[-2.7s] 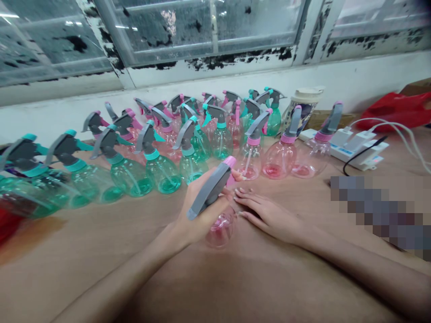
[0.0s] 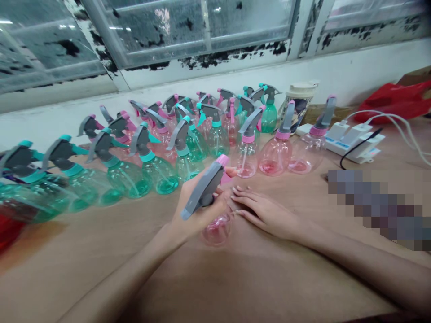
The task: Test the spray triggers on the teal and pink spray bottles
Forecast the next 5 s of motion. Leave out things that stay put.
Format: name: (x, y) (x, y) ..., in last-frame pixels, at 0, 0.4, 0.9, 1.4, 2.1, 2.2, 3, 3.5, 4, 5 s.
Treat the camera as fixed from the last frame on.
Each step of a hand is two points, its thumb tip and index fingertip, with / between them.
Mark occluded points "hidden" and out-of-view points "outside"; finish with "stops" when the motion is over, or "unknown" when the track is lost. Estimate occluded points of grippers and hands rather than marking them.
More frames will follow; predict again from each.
pink spray bottle with grey trigger: (214, 212) (217, 215) (217, 211) (216, 170) (214, 152) stops
pink spray bottle with grey trigger: (247, 149) (247, 149) (247, 149) (247, 149) (247, 141) (245, 149) (253, 162) (207, 259) (154, 271) (180, 215)
left hand: (228, 194)/(228, 170) (230, 192)/(230, 167) (236, 191)/(218, 152) (196, 226)/(195, 210) (214, 223)/(217, 212) (217, 216)/(219, 207) (225, 208)/(225, 203) (232, 205)/(229, 182) (193, 209)/(202, 188) (205, 198)/(212, 193)
right hand: (240, 213)/(230, 201) (239, 232)/(226, 197) (213, 227)/(219, 192) (218, 178)/(223, 159) (227, 163)/(231, 154) (243, 155)/(246, 155) (242, 162)/(255, 157) (200, 247)/(207, 207) (237, 205)/(231, 199) (239, 212)/(230, 197)

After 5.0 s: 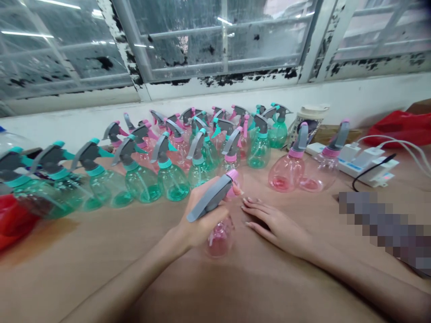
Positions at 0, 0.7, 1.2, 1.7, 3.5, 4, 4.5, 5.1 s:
left hand: (224, 208)/(231, 203) (226, 207)/(240, 194) (231, 209)/(240, 192) (231, 210)/(235, 197) (228, 211)/(237, 199) (226, 208)/(231, 204) (228, 208)/(232, 200) (227, 208)/(233, 199)

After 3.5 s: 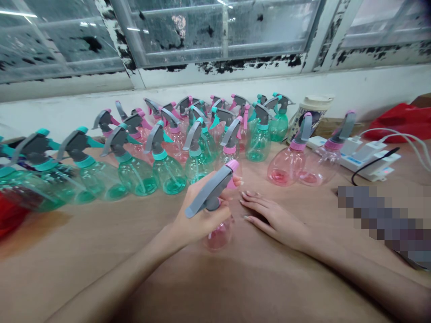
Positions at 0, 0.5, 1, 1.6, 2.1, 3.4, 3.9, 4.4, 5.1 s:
left hand: (226, 205)/(235, 193) (223, 201)/(229, 198) (225, 202)/(230, 194) (224, 202)/(230, 193) (227, 202)/(236, 186) (226, 203)/(236, 190) (227, 204)/(234, 198) (225, 203)/(233, 198) (236, 199)/(235, 180)
right hand: (248, 218)/(240, 202) (248, 219)/(239, 203) (248, 220)/(239, 203) (248, 220)/(239, 203) (248, 220)/(238, 203) (248, 219)/(240, 203) (248, 219)/(240, 203) (248, 220)/(240, 203) (239, 245)/(234, 204)

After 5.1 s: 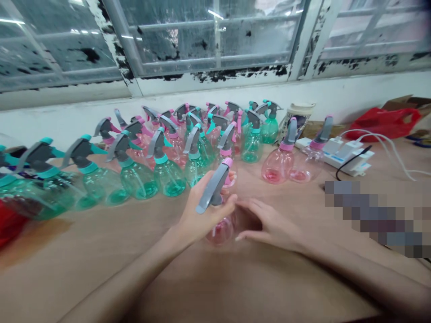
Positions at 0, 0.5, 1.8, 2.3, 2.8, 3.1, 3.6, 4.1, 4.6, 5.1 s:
pink spray bottle with grey trigger: (218, 210) (246, 210) (255, 155) stops
pink spray bottle with grey trigger: (281, 158) (281, 158) (281, 158) (279, 155) (283, 175) (258, 213) (204, 236) (221, 224) (228, 220) (228, 217)
left hand: (235, 195)/(232, 179) (262, 214)/(246, 176) (231, 205)/(235, 201) (248, 210)/(255, 202) (268, 214)/(260, 192) (278, 217)/(259, 176) (213, 218)/(214, 203) (230, 205)/(237, 202) (237, 203)/(239, 204) (238, 200)/(239, 202)
right hand: (239, 238)/(232, 202) (233, 235)/(232, 206) (247, 166)/(257, 149) (276, 154)/(285, 143) (279, 182)/(292, 170) (252, 225)/(268, 208) (215, 260)/(219, 225) (246, 212)/(240, 204) (246, 214)/(240, 203) (247, 219)/(239, 203)

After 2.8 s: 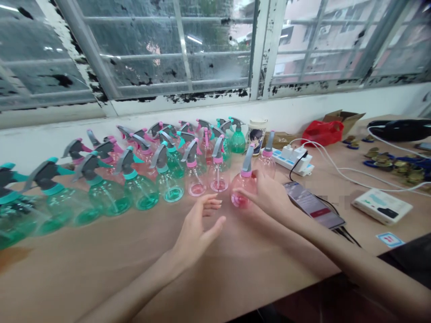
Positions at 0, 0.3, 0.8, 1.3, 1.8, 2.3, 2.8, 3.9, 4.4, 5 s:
pink spray bottle with grey trigger: (244, 182) (219, 219) (163, 245) (180, 231) (185, 226) stops
left hand: (222, 217)/(217, 199) (224, 218)/(212, 186) (171, 226)/(173, 213) (187, 213)/(193, 209) (192, 210)/(194, 211) (195, 208)/(194, 210) (193, 209)/(195, 209) (190, 210)/(193, 208) (190, 209)/(184, 209) (190, 211)/(192, 206)
right hand: (238, 189)/(250, 178) (211, 229)/(227, 213) (174, 265)/(183, 234) (214, 219)/(210, 213) (214, 221)/(210, 211) stops

